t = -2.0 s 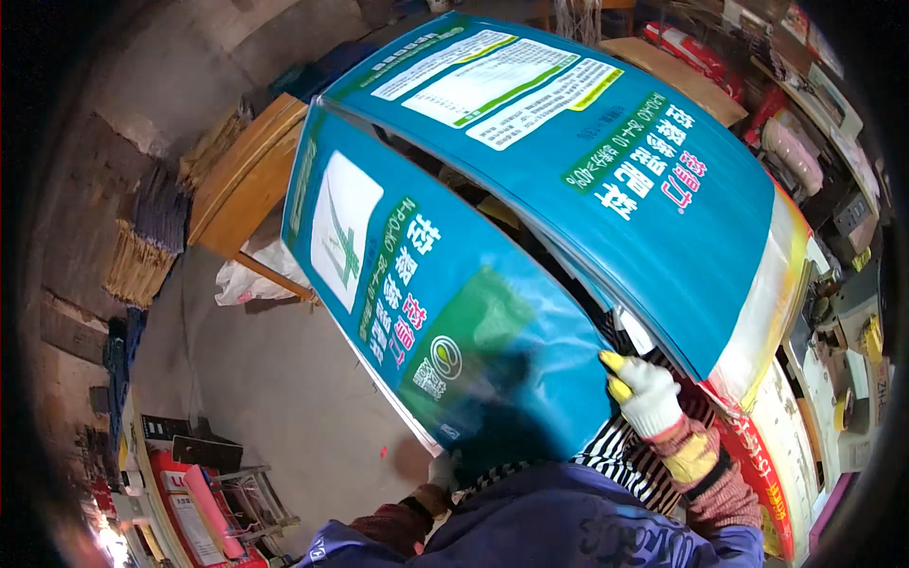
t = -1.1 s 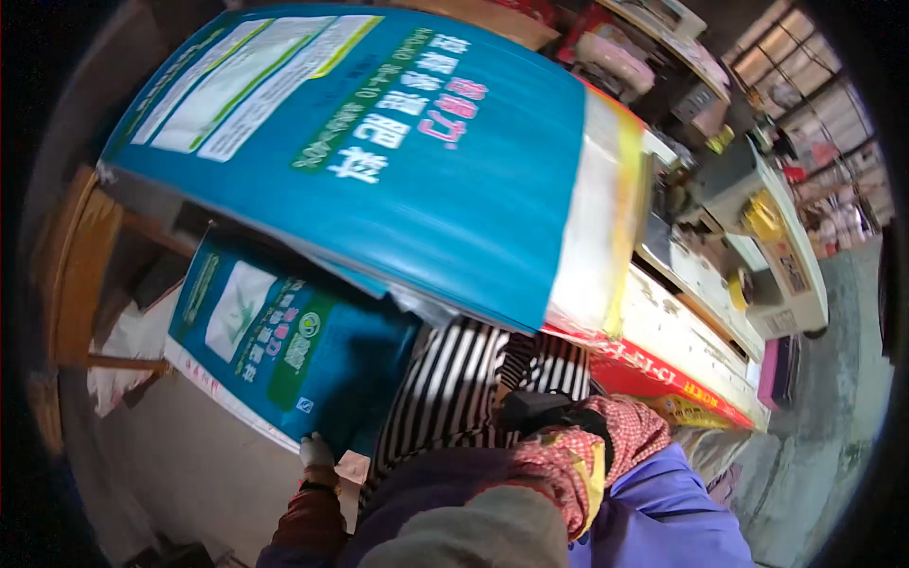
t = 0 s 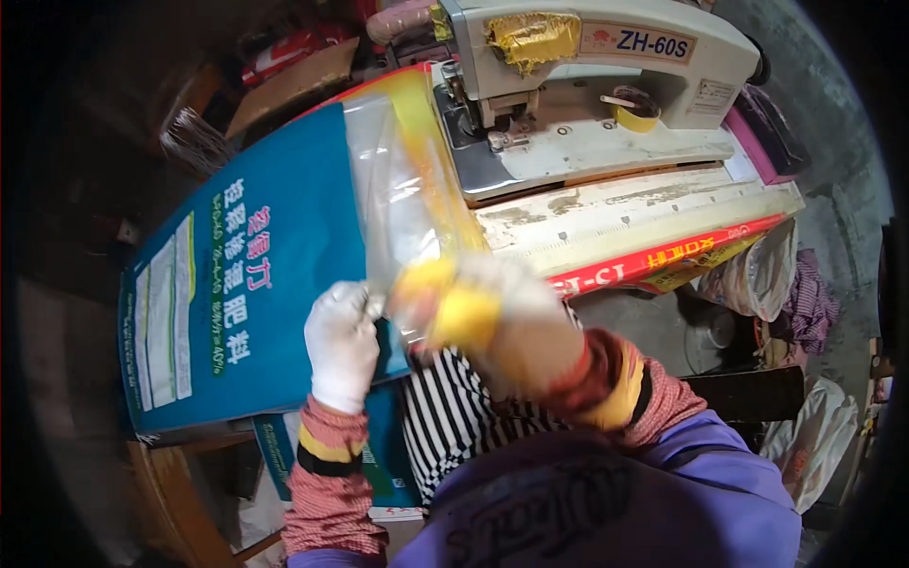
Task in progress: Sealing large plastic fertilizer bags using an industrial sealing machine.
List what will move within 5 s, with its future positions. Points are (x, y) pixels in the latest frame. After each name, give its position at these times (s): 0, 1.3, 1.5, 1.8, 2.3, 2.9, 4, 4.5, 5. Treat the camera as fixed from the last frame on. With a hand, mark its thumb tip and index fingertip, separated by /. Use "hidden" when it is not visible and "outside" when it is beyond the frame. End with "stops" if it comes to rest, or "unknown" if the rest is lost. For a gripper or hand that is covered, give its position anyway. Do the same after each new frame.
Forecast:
teal fertilizer bag with clear liner: (263, 284) (257, 289) (254, 293) (236, 316) (253, 323) (249, 368) (285, 315) (285, 329) (270, 337)
left hand: (377, 304)/(373, 307) (237, 312)/(228, 321) (201, 326)/(198, 325) (99, 462)/(92, 449) (395, 536)/(392, 519) (349, 242)/(355, 244) (346, 1)/(344, 3) (359, 13)/(359, 13) outside/(324, 6)
right hand: (433, 319)/(417, 304) (360, 393)/(346, 379) (377, 475)/(352, 461) (318, 192)/(313, 201) (328, 189)/(314, 166) (285, 334)/(284, 314) (509, 380)/(504, 376) (485, 245)/(483, 215) (421, 279)/(423, 255)

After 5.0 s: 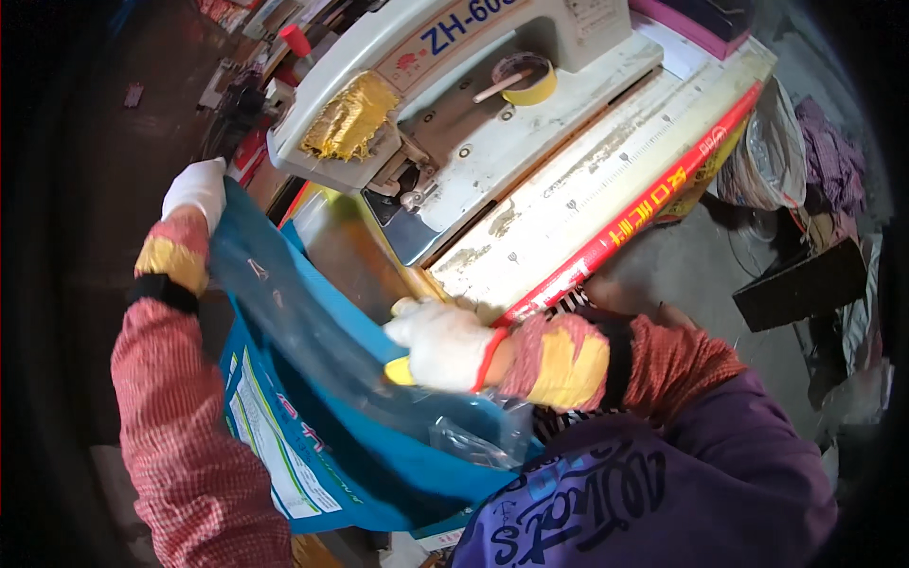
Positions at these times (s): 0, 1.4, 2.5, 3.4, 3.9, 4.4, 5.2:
teal fertilizer bag with clear liner: (341, 419) (418, 376) (348, 276) (332, 285) (322, 313) (330, 325) (320, 294)
left hand: (214, 170)/(215, 172) (384, 229)/(390, 230) (510, 340)/(465, 273) (379, 431)/(377, 417) (424, 484)/(338, 456) (513, 467)/(464, 458) (475, 432)/(453, 421)
right hand: (394, 366)/(394, 339) (564, 363)/(579, 362) (417, 247)/(409, 242) (414, 239)/(415, 234) (410, 240)/(411, 234) (417, 387)/(407, 376) (404, 267)/(410, 259)

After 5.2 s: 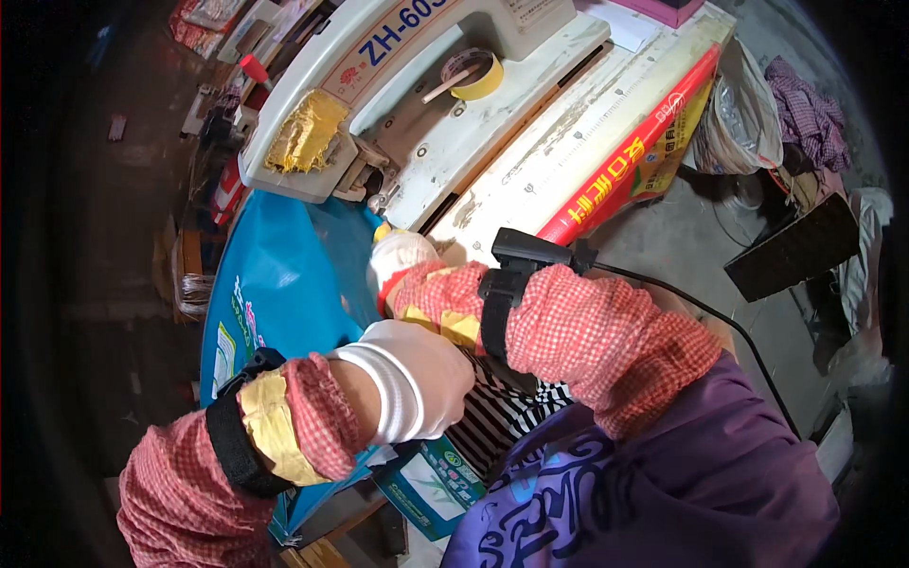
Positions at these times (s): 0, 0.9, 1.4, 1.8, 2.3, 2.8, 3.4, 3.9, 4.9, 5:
teal fertilizer bag with clear liner: (298, 298) (276, 272) (263, 279) (257, 245) (275, 273) (302, 328) (308, 321) (296, 312) (292, 311) (289, 314)
left hand: (446, 416)/(425, 407) (380, 414)/(347, 392) (390, 368)/(377, 358) (281, 354)/(273, 348) (420, 400)/(383, 394) (312, 298)/(363, 229) (467, 447)/(432, 444) (369, 380)/(360, 378) (335, 318)/(336, 320) (335, 317)/(335, 319)
right hand: (379, 268)/(385, 260) (362, 299)/(356, 280) (359, 293)/(357, 274) (400, 258)/(376, 262) (378, 242)/(364, 247) (364, 268)/(365, 238) (424, 364)/(418, 360) (468, 412)/(468, 409) (433, 345)/(430, 317) (397, 313)/(373, 286)

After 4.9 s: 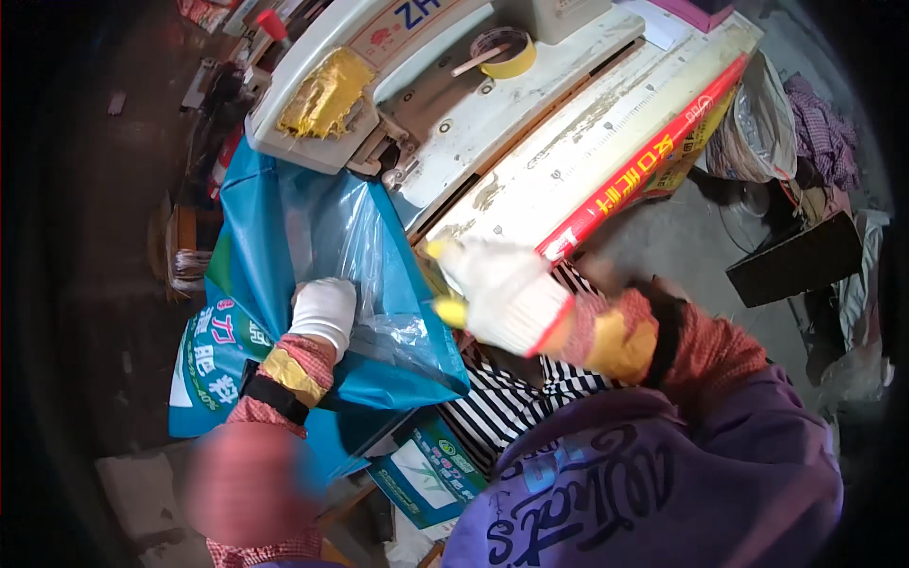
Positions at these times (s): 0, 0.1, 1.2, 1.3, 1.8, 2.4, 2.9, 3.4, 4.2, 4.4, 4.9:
teal fertilizer bag with clear liner: (291, 291) (288, 293) (292, 293) (291, 295) (292, 304) (288, 305) (286, 307) (296, 303) (231, 234) (219, 273) (163, 344)
left hand: (338, 300)/(338, 302) (338, 299)/(337, 301) (347, 327)/(349, 316) (348, 326)/(351, 314) (393, 365)/(406, 336) (385, 350)/(388, 327) (400, 379)/(416, 342) (450, 446)/(429, 435) (367, 226)/(368, 226) (346, 389)/(343, 386) (248, 432)/(172, 422)
right hand: (446, 333)/(443, 303) (409, 297)/(384, 267) (438, 304)/(430, 292) (434, 293)/(427, 275) (457, 304)/(449, 307) (423, 300)/(421, 340) (416, 308)/(424, 339) (470, 315)/(476, 324) (407, 258)/(408, 237) (388, 266)/(355, 237) (292, 333)/(270, 311)

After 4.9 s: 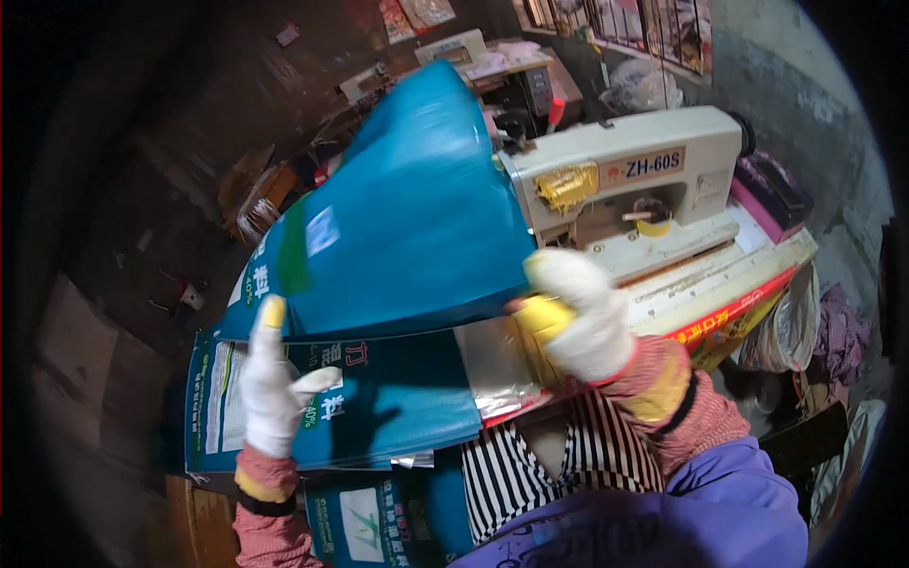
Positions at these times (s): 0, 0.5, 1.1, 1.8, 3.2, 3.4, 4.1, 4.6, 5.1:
teal fertilizer bag with clear liner: (384, 234) (233, 245) (353, 420) (352, 429) (365, 547) (379, 542) (400, 532) (489, 527) (489, 527)
teal fertilizer bag with clear liner: (355, 398) (355, 398) (355, 398) (355, 398) (355, 398) (355, 398) (355, 398) (374, 353) (401, 363)
left hand: (334, 366)/(276, 299) (166, 291)/(151, 263) (230, 462)/(226, 460) (421, 524)/(402, 513) outside outside (452, 562)/(442, 559) (479, 392)/(470, 376) (479, 447)/(486, 441)
right hand: (519, 302)/(525, 277) (607, 224)/(614, 206) (480, 492)/(459, 483) (484, 349)/(468, 345) (455, 483)/(445, 478) (446, 472)/(451, 458) (481, 494)/(469, 486) (498, 463)/(491, 460) (489, 370)/(485, 386)

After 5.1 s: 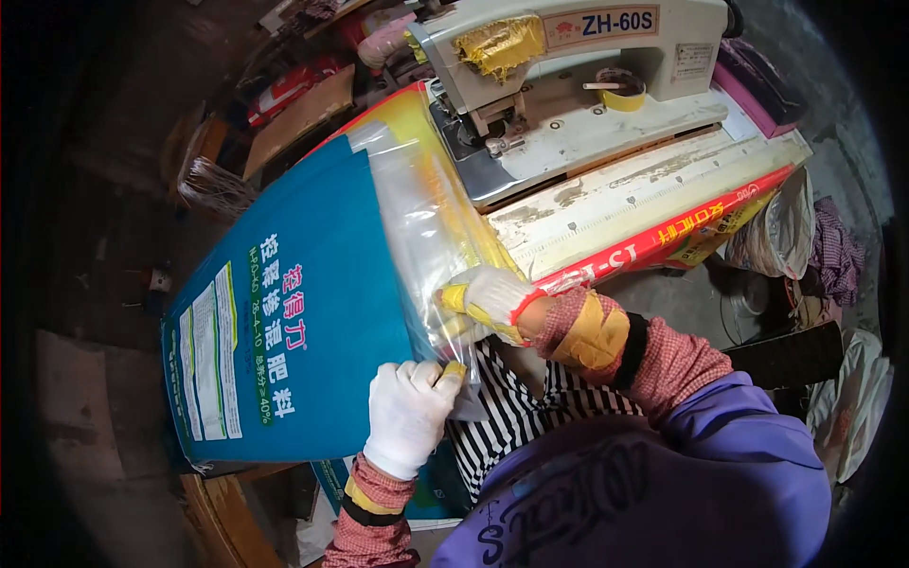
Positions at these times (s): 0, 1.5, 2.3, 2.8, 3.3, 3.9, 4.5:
teal fertilizer bag with clear liner: (298, 319) (299, 332) (299, 382) (295, 351) (335, 331) (331, 339) (318, 343)
left hand: (441, 385)/(447, 378) (432, 502)/(428, 497) (361, 250)/(374, 241) (253, 110)/(255, 106) (303, 49)/(299, 53) (312, 45)/(306, 45) (285, 69)/(285, 71)
right hand: (437, 289)/(438, 307) (340, 140)/(344, 161) (321, 387)/(292, 325) (395, 321)/(414, 327) (557, 333)/(562, 323) (478, 278)/(463, 244) (425, 291)/(425, 274)

